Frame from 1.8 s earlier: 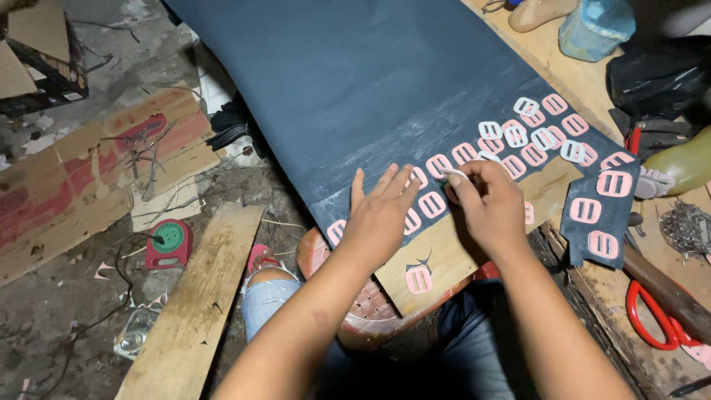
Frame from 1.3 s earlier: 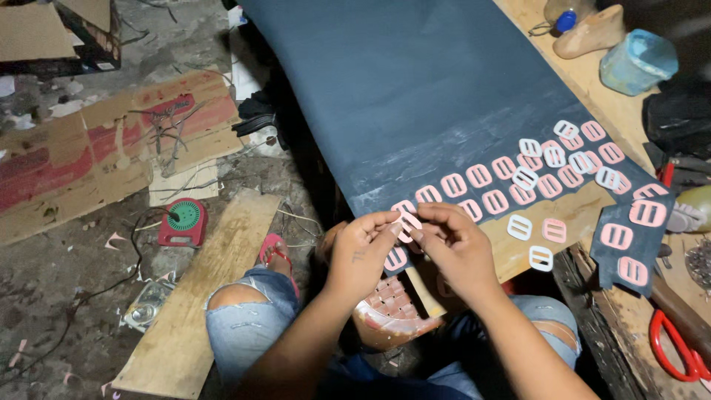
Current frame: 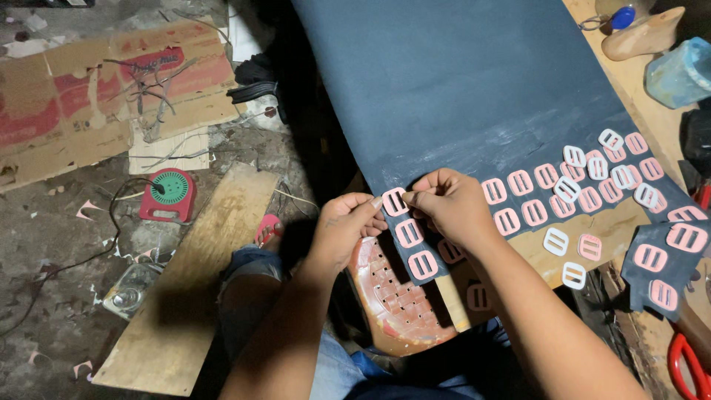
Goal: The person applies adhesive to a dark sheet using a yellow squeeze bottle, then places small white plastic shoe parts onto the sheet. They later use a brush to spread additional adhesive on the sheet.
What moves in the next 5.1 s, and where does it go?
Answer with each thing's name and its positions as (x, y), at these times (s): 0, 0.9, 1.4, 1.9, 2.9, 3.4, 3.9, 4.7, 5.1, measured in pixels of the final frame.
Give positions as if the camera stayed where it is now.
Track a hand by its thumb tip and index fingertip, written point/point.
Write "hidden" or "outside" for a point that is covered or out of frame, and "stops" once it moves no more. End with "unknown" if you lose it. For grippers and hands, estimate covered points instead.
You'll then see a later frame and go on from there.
pink and white slotted buckle: (557, 241) (557, 241) (557, 241) (557, 241) (557, 241) (554, 243) (495, 248) (424, 186) (418, 188)
pink and white slotted buckle: (479, 297) (479, 297) (479, 297) (479, 297) (475, 295) (489, 281) stops
left hand: (376, 200)/(381, 206) (375, 201)/(381, 208) (375, 202)/(382, 208) (382, 204)/(380, 209) (388, 212)/(396, 197) (389, 211)/(393, 198) (436, 247)/(436, 241) (391, 205)/(399, 192) (392, 206)/(397, 193)
right hand: (409, 194)/(416, 193) (408, 196)/(413, 193) (410, 198)/(413, 194) (404, 197)/(413, 196) (467, 296)/(477, 286) (538, 254)/(552, 243) (495, 260)/(505, 253) (437, 184)/(439, 183) (431, 185)/(437, 184)

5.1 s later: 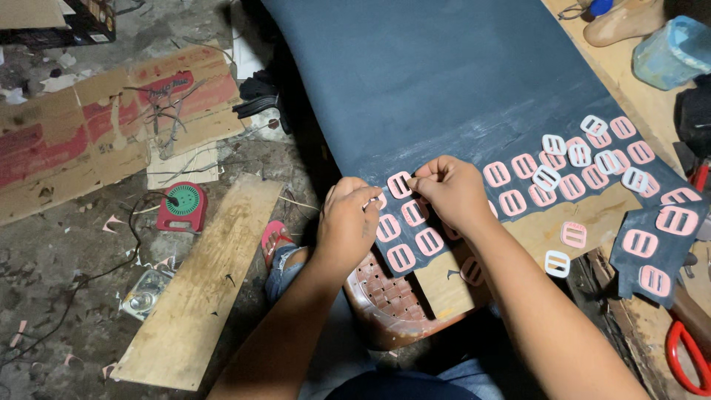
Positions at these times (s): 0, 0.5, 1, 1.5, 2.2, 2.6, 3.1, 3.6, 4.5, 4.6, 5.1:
left hand: (373, 203)/(378, 190) (373, 203)/(378, 192) (374, 202)/(383, 185) (390, 206)/(397, 181) (379, 216)/(388, 185) (359, 208)/(370, 176) (365, 209)/(376, 176) (368, 209)/(378, 179) (379, 212)/(393, 185) (387, 219)/(399, 194) (461, 286)/(484, 267)
right hand: (414, 181)/(420, 180) (412, 179)/(418, 180) (410, 180)/(419, 181) (409, 180)/(416, 181) (514, 292)/(518, 284) outside outside outside outside outside outside

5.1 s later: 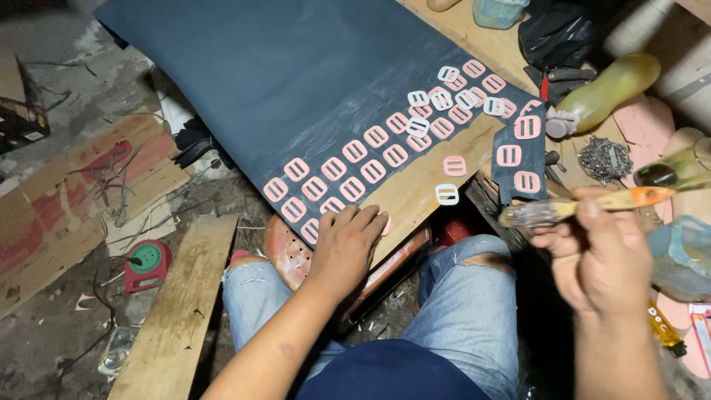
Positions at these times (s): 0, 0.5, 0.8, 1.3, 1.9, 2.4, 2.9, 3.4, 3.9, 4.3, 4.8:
orange-handled glue brush: (583, 204) (460, 230) (459, 236) (447, 236) (451, 251) (458, 256) (539, 212) (459, 161) (454, 200) (514, 211) (493, 242)
pink and white slotted buckle: (382, 223) (387, 231) (389, 231) (397, 232) (388, 235) (383, 230) (383, 219) (384, 213) stops
pink and white slotted buckle: (454, 166) (454, 166) (454, 166) (454, 166) (454, 166) (454, 166) (454, 166) (452, 168) (415, 200) (399, 222) (407, 236)
left hand: (373, 239)/(385, 216) (378, 233)/(385, 225) (377, 234)/(383, 228) (385, 241)/(395, 231) (377, 239)/(382, 231) (373, 231)/(374, 220) (367, 229)/(376, 204) (364, 226)/(366, 200) (396, 216)/(408, 212) (389, 227)/(390, 214) (398, 242)/(400, 234)
right hand: (589, 202)/(579, 205) (438, 236)/(446, 220) (435, 237)/(446, 229) (421, 238)/(434, 234) (423, 251)/(434, 242) (435, 256)/(445, 249) (516, 204)/(511, 207) (453, 174)/(465, 156) (431, 210)/(436, 200) (473, 210)/(463, 207) (480, 233)/(466, 231)

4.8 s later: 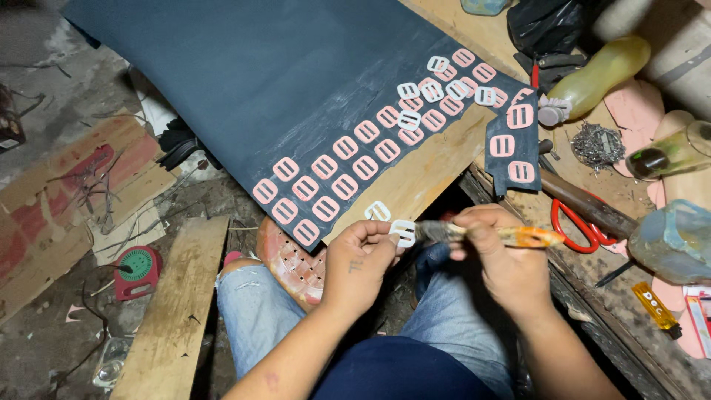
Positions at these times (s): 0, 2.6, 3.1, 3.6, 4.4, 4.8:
orange-handled glue brush: (489, 234) hidden hidden (481, 235) (455, 187) (452, 200)
pink and white slotted buckle: (402, 232) hidden hidden (380, 209) stops
pink and white slotted buckle: hidden hidden hidden (455, 224) (407, 183) (380, 210)
right hand: (476, 226)/(461, 224) (408, 243)/(411, 240) (422, 248)/(426, 245) (459, 236)/(468, 220) (423, 175)/(421, 168) (428, 202)/(421, 191)

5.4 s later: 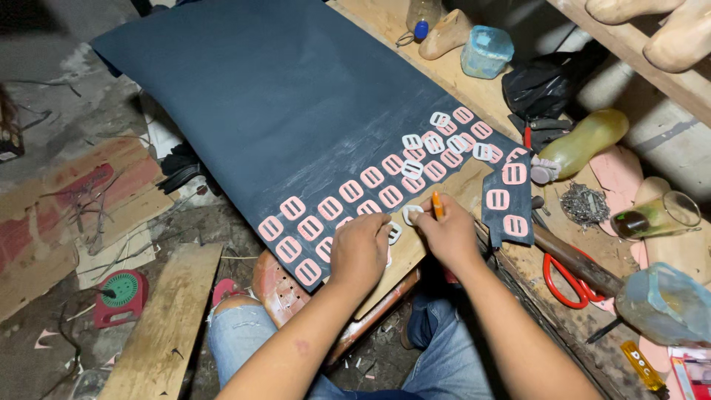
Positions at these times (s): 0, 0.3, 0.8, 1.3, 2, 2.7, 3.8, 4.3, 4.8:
orange-handled glue brush: (439, 209) (459, 215) (463, 235) (437, 252) (424, 280) (564, 252) outside (639, 203) (414, 111)
white slotted buckle: (412, 214) (418, 213) (388, 235) (378, 237) (375, 240) (400, 219) stops
left hand: (388, 227)/(388, 221) (396, 219)/(399, 203) (376, 244)/(381, 240) (372, 246)/(375, 242) (367, 248)/(369, 244) (388, 225)/(394, 213) (314, 237)/(299, 215) (256, 226)/(235, 219) (280, 178)/(278, 160)
right hand: (413, 213)/(423, 214) (430, 214)/(432, 213) (461, 233)/(451, 225) (425, 259)/(425, 246) (417, 292)/(412, 279) (548, 251)/(554, 241) outside (670, 193)/(652, 194) (399, 111)/(404, 112)

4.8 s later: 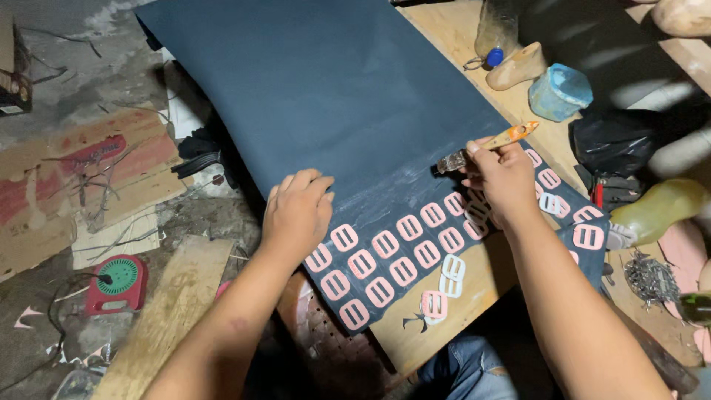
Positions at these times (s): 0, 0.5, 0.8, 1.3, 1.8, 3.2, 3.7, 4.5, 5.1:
orange-handled glue brush: (487, 147) (463, 150) (447, 154) (380, 185) (412, 197) (497, 138) (513, 138) (526, 146) outside
left hand: (329, 198)/(329, 177) (360, 172)/(364, 147) (362, 172)/(364, 146) stops
right hand: (471, 145)/(474, 146) (445, 157)/(453, 152) (430, 164)/(436, 160) (366, 201)/(366, 195) (397, 213)/(398, 207) (476, 143)/(480, 139) (491, 146)/(493, 138) (531, 155)/(549, 150) outside

